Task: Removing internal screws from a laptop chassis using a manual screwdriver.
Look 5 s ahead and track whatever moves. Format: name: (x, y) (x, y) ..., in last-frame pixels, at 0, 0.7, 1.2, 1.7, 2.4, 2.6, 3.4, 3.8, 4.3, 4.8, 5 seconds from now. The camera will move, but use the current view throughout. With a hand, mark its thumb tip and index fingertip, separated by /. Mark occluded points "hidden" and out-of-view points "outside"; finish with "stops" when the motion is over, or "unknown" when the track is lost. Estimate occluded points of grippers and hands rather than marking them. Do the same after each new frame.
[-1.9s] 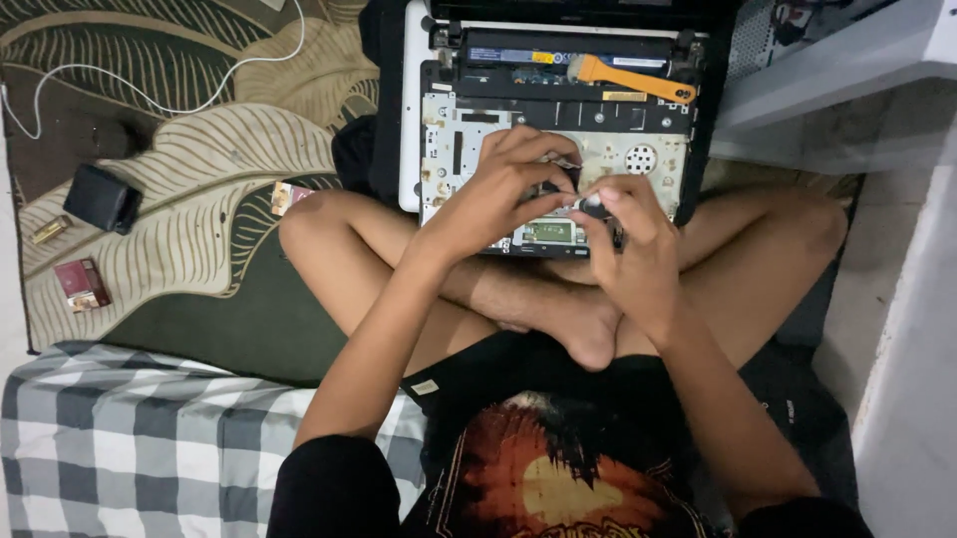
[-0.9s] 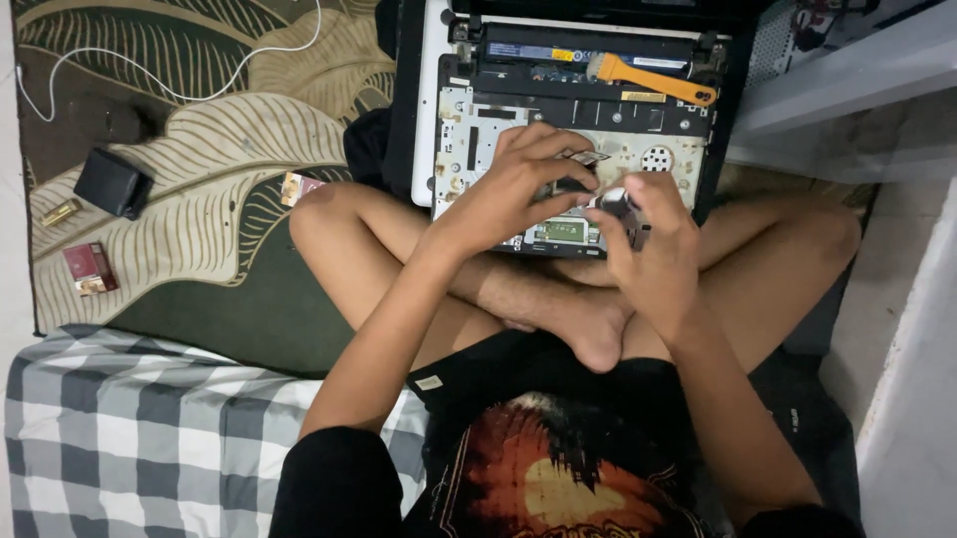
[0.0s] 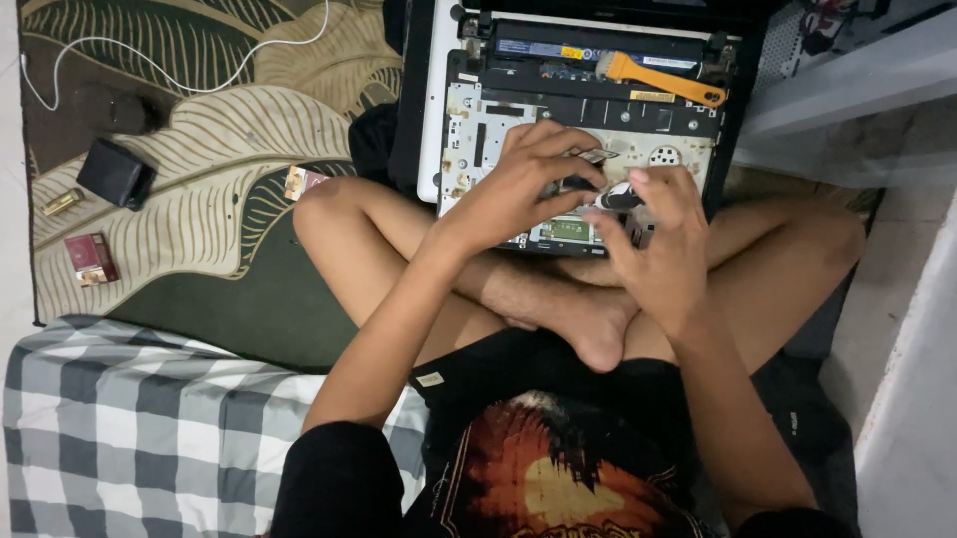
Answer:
black and white screwdriver: (618, 196) (611, 201) (616, 206) (652, 200) (655, 197) (655, 198) (653, 201) (626, 206) (624, 203) (662, 197) (675, 204)
right hand: (599, 213)/(642, 170) (594, 203)/(634, 167) (601, 208)/(643, 172) (632, 209)/(710, 168) (638, 208)/(721, 167) (630, 210)/(705, 175) (627, 212)/(702, 180) (607, 206)/(648, 184) (611, 207)/(653, 175) (635, 207)/(716, 166) (657, 204)/(687, 162)

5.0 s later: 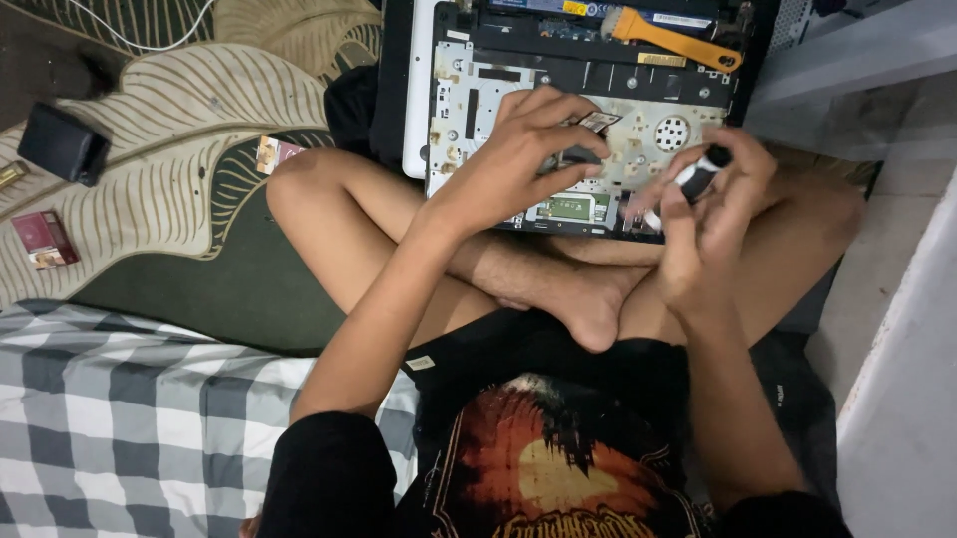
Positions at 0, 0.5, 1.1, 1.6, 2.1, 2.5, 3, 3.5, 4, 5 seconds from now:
black and white screwdriver: (689, 182) (616, 200) (596, 196) (610, 201) outside outside outside outside outside hidden
right hand: (669, 181)/(706, 135) (608, 203)/(598, 183) (606, 204)/(605, 178) (611, 216)/(609, 182) outside outside outside outside outside outside

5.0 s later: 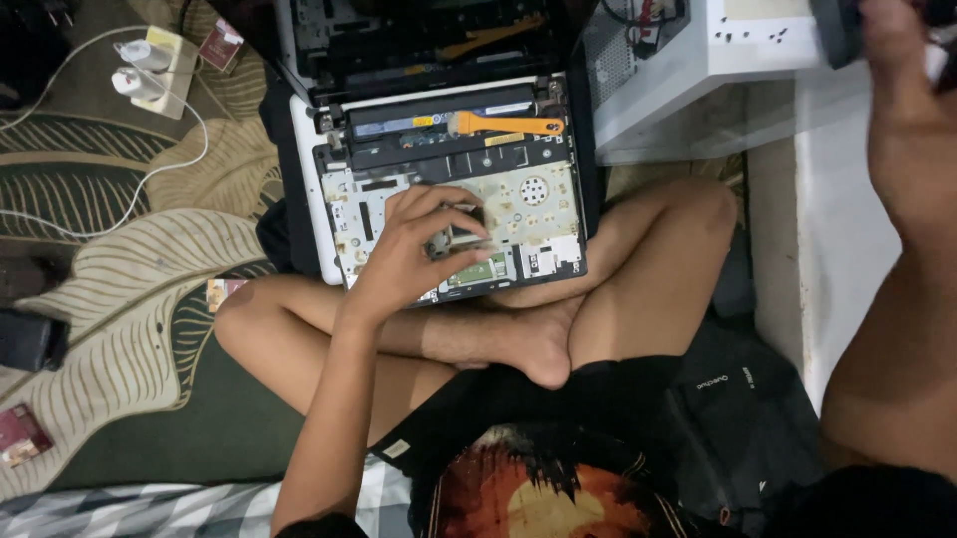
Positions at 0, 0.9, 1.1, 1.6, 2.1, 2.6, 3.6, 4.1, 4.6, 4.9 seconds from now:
black and white screwdriver: hidden (629, 281) (637, 283) (643, 242) (597, 222) (590, 228) (564, 244) (560, 229) stops
left hand: (488, 257)/(486, 241) (527, 244)/(536, 223) (531, 249)/(536, 226) (535, 233)/(530, 224) (538, 247)/(541, 232) (533, 238)/(533, 232) stops
right hand: (887, 48)/(873, 18) (634, 274)/(649, 241) (639, 278)/(657, 246) (620, 250)/(692, 217) (582, 231)/(638, 198) (577, 240)/(628, 217) (544, 253)/(581, 242) (557, 247)/(578, 217) stops

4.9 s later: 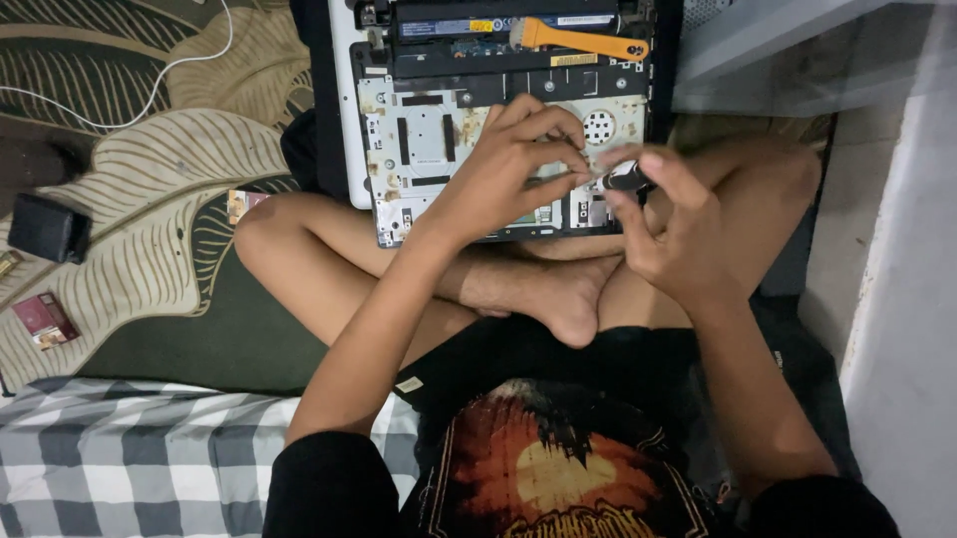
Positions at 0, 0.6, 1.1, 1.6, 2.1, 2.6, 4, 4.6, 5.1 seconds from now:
black and white screwdriver: (624, 176) (627, 168) (632, 170) (625, 175) (631, 173) (636, 171) (770, 228) (758, 218) (762, 219)
left hand: (589, 181)/(585, 174) (587, 181)/(591, 170) (587, 182)/(588, 173) (584, 178)/(580, 177) (584, 179)/(580, 178) (583, 179)/(579, 178) (750, 96)/(767, 79) outside outside
right hand: (609, 195)/(652, 161) (615, 198)/(655, 151) (607, 194)/(660, 147) (603, 198)/(652, 147) (616, 195)/(680, 141) (615, 194)/(680, 142) (733, 224)/(835, 215) (726, 225)/(813, 214) (728, 224)/(816, 208)

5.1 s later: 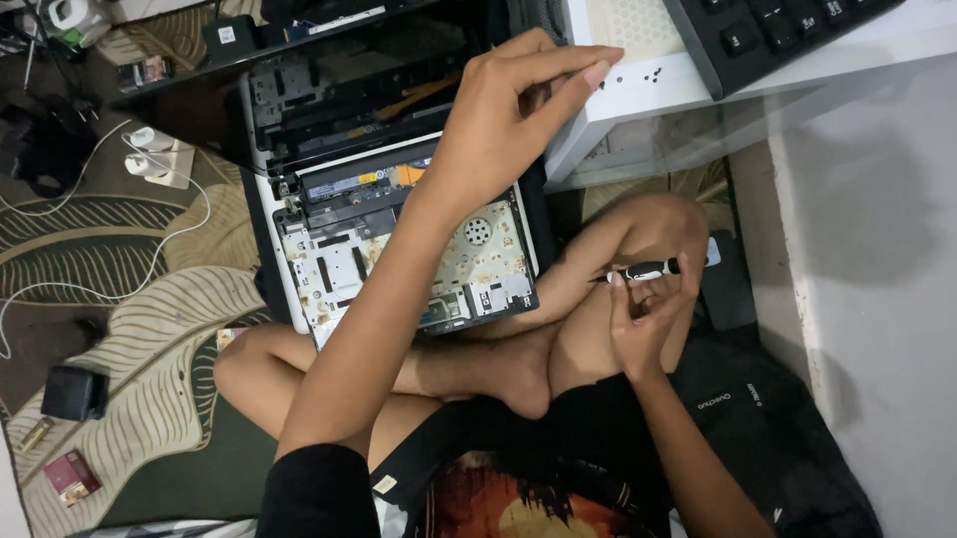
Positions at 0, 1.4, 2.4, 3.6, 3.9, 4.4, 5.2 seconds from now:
left hand: (593, 77)/(618, 52) (593, 52)/(606, 74) (605, 70)/(614, 75) (505, 273)/(504, 237) (515, 264)/(511, 238) (519, 255)/(517, 241) (518, 259)/(509, 254)

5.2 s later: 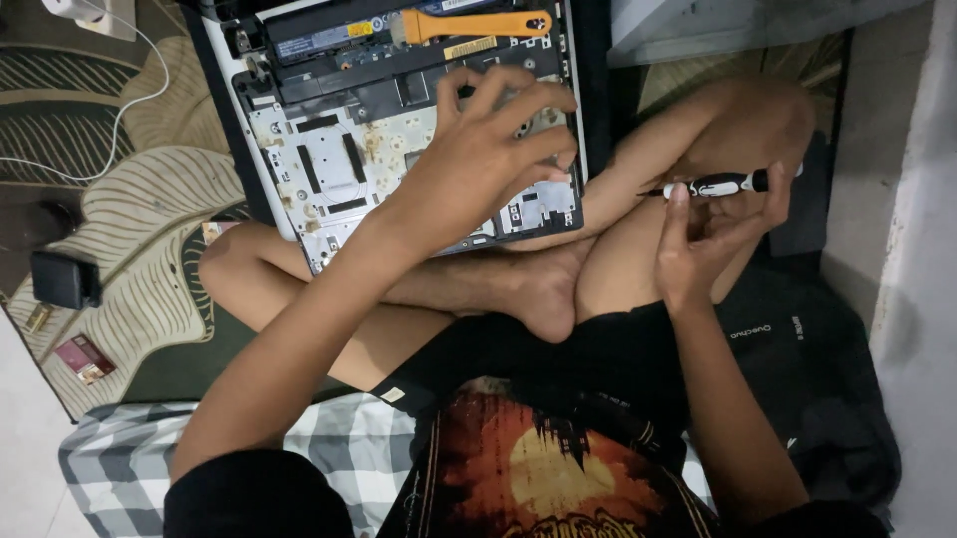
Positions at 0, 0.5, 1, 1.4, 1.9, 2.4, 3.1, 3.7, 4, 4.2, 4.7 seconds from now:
black and white screwdriver: (710, 185) (718, 189) (701, 151) (666, 80) (660, 53) (638, 49) (581, 57) (579, 46) (578, 40) (572, 52) (582, 56)
left hand: (566, 169)/(555, 163) (548, 165)/(550, 160) (552, 167)/(549, 160) (545, 167)/(546, 170) (538, 163)/(546, 170) (542, 168)/(539, 169) stops
right hand: (684, 187)/(777, 170) (693, 188)/(785, 175) (658, 149)/(799, 131) (635, 93)/(758, 58) (630, 72)/(748, 28) (609, 67)/(718, 22) (564, 77)/(615, 14) (557, 72)/(591, 12) (550, 73)/(593, 4) (552, 82)/(579, 12) (562, 78)/(599, 17)

